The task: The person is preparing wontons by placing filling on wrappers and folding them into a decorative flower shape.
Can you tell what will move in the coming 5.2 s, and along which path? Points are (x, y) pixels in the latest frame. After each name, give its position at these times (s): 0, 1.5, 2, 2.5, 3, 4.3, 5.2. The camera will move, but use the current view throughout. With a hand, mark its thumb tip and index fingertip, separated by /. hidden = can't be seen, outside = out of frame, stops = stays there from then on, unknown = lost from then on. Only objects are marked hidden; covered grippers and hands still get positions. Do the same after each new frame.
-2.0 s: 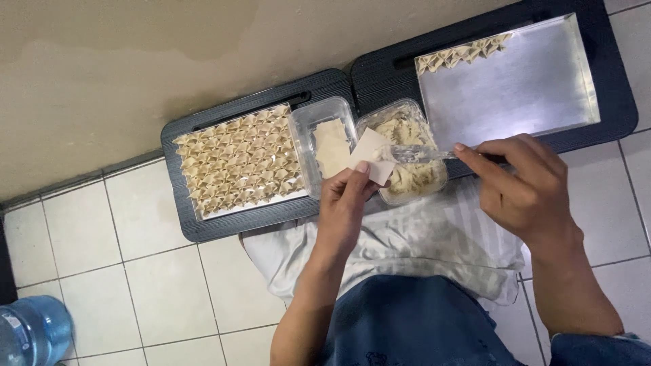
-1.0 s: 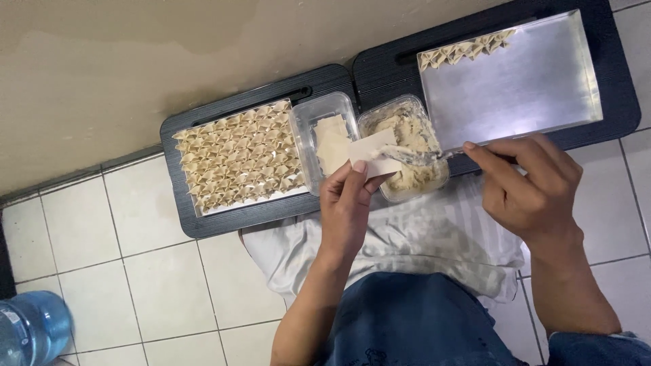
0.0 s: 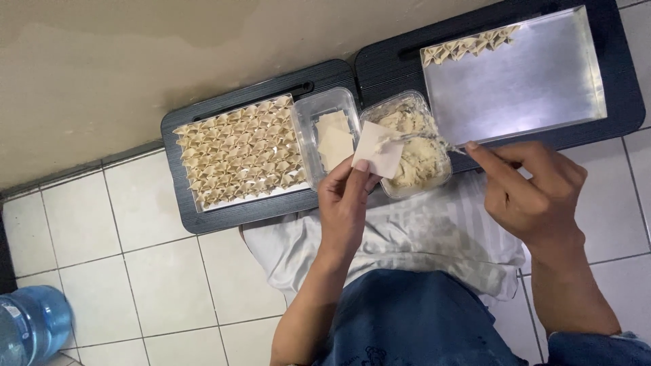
metal fork: (446, 145) (438, 120) (439, 125) (443, 136) (440, 134) (430, 144) (442, 129)
square wonton wrapper: (378, 149) (372, 166) (373, 165) (365, 167) stops
left hand: (362, 166)/(376, 154) (354, 170)/(364, 159) (358, 168)/(368, 157) (347, 172)/(361, 162) (345, 173)/(361, 166) (349, 170)/(357, 158) (349, 171)/(366, 167)
right hand: (500, 155)/(474, 146) (456, 119)/(454, 132) (447, 126)/(462, 124) (459, 128)/(471, 137) (451, 129)/(460, 131) (444, 136)/(451, 153) (468, 130)/(468, 139)

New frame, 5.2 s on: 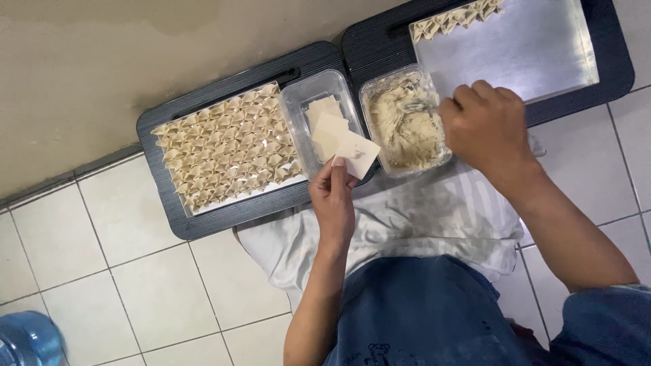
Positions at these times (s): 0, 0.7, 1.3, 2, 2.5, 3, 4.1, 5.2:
metal fork: (432, 109) (439, 111) (457, 109) (428, 131) (434, 129) (437, 137) (436, 137) (439, 144)
square wonton wrapper: (357, 155) (358, 153) (364, 150) (372, 147) stops
left hand: (338, 161)/(355, 156) (340, 161)/(358, 163) (346, 156)/(366, 158) (350, 158)/(365, 166) (346, 160)/(361, 153) (350, 166)/(358, 147) (350, 164)/(367, 155) (351, 161)/(372, 160)
right hand: (459, 108)/(460, 117) (455, 108)/(462, 109) (478, 106)/(487, 106) (480, 135)/(448, 130) (483, 129)/(452, 127) (503, 133)/(465, 127) (494, 140)/(463, 134) (507, 145)/(466, 133)

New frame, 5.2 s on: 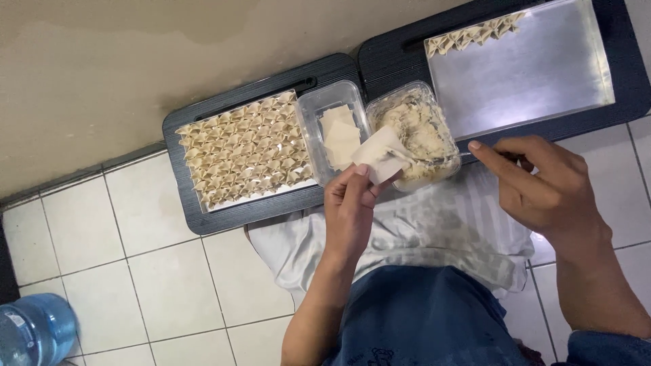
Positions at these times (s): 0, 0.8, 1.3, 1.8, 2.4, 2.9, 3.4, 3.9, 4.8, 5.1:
metal fork: (450, 157) (454, 148) (448, 155) (453, 157) (478, 136) (445, 129) (449, 122) (452, 121) (441, 148) (437, 146)
square wonton wrapper: (380, 155) (379, 156) (378, 159) (369, 149) (364, 154) (358, 161) (361, 160) (356, 162) (375, 158) (372, 154)
left hand: (362, 170)/(383, 169) (361, 170)/(384, 161) (360, 166)/(374, 180) (351, 156)/(365, 176) (348, 163)/(370, 150) (345, 169)/(363, 153) (348, 167)/(367, 156) (340, 167)/(358, 158) (360, 165)/(379, 162) (359, 167)/(377, 172)
right hand: (518, 161)/(477, 148) (518, 154)/(479, 145) (513, 157)/(477, 153) (519, 160)/(480, 151) (510, 134)/(505, 135) (475, 135)/(472, 144) (464, 120)/(469, 119) (466, 122)/(464, 120) (470, 143)/(463, 143) (492, 150)/(459, 146)

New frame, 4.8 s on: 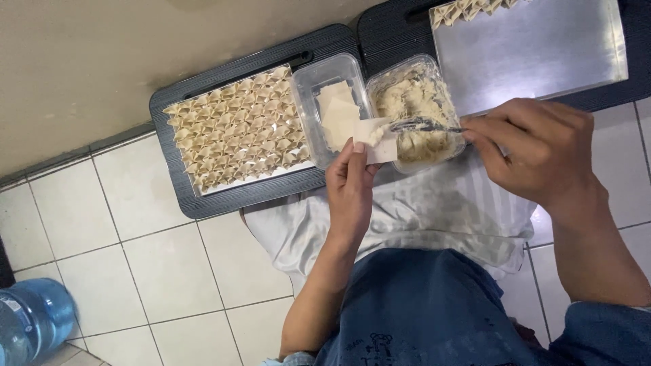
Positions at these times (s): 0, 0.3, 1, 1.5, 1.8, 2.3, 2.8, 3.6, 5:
metal fork: (446, 128) (441, 126) (443, 137) (439, 134) (442, 130) (442, 131) (438, 134) (446, 144) (445, 134)
left hand: (360, 148)/(380, 144) (359, 149)/(378, 155) (355, 150)/(376, 158) (354, 149)/(378, 149) (353, 150)/(374, 163) (354, 150)/(372, 155) (356, 151)/(380, 142) (357, 152)/(369, 170) (360, 152)/(373, 162)
right hand: (477, 123)/(469, 123) (500, 131)/(465, 126) (499, 134)/(466, 126) (497, 136)/(458, 127) (501, 139)/(460, 126) (503, 139)/(465, 133) (492, 149)/(455, 136) (505, 142)/(469, 132) (507, 141)/(468, 134)

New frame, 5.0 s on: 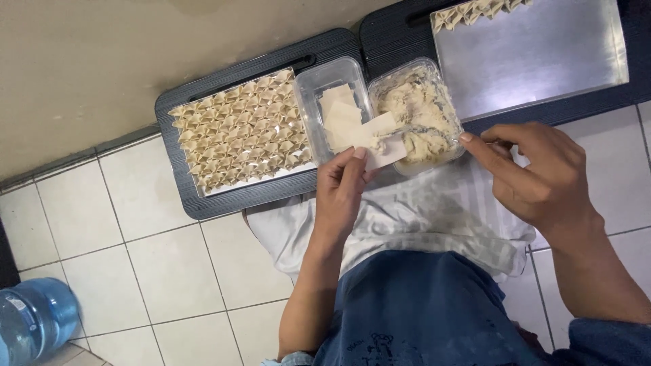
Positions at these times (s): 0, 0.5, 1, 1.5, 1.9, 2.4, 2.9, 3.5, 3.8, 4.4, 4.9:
metal fork: (446, 136) (448, 138) (435, 148) (443, 138) (454, 116) (447, 120) (477, 130) stops
square wonton wrapper: (377, 141) (371, 138) (369, 135) (370, 138) (369, 139) (376, 140) (387, 149) (385, 152) (390, 151) stops
left hand: (360, 154)/(373, 164) (353, 153)/(376, 151) (351, 149)/(374, 153) (356, 149)/(376, 166) (351, 151)/(371, 154) (357, 152)/(376, 150) (367, 156)/(383, 163) (369, 159)/(377, 144) (372, 171)/(386, 148) (393, 167)/(392, 149) (393, 164)/(391, 152)
right hand: (507, 144)/(468, 137) (513, 134)/(473, 133) (505, 135)/(467, 137) (510, 127)/(478, 132) (496, 123)/(471, 112) (464, 128)/(454, 111) (399, 173)/(411, 155) (403, 169)/(411, 165) (405, 157)/(414, 155) (404, 152)/(415, 148) (397, 147)/(406, 135)

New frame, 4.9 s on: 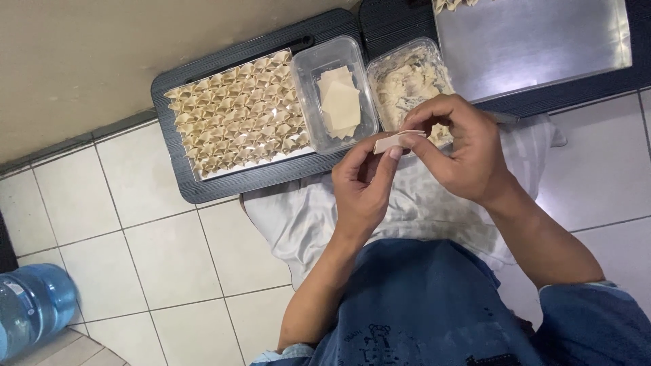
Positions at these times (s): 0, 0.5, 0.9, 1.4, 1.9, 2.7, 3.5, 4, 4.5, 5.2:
square wonton wrapper: (398, 141) (396, 142) (399, 141) (406, 144) (400, 154) (402, 138) stops
left hand: (397, 154)/(395, 142) (397, 153)/(395, 138) (400, 154)/(392, 131) (388, 160)/(381, 137) (391, 156)/(381, 136) (402, 154)/(399, 147) (382, 146)/(381, 140) (383, 144)/(382, 139) (383, 144)/(382, 139) (385, 149)/(385, 145)
right hand: (402, 136)/(412, 124) (401, 135)/(408, 123) (402, 137)/(404, 123) (413, 130)/(420, 116) (406, 153)/(411, 133) (401, 138)/(409, 119) (403, 151)/(406, 128) (405, 148)/(413, 127) (402, 144)/(415, 130) (405, 142)/(413, 131)

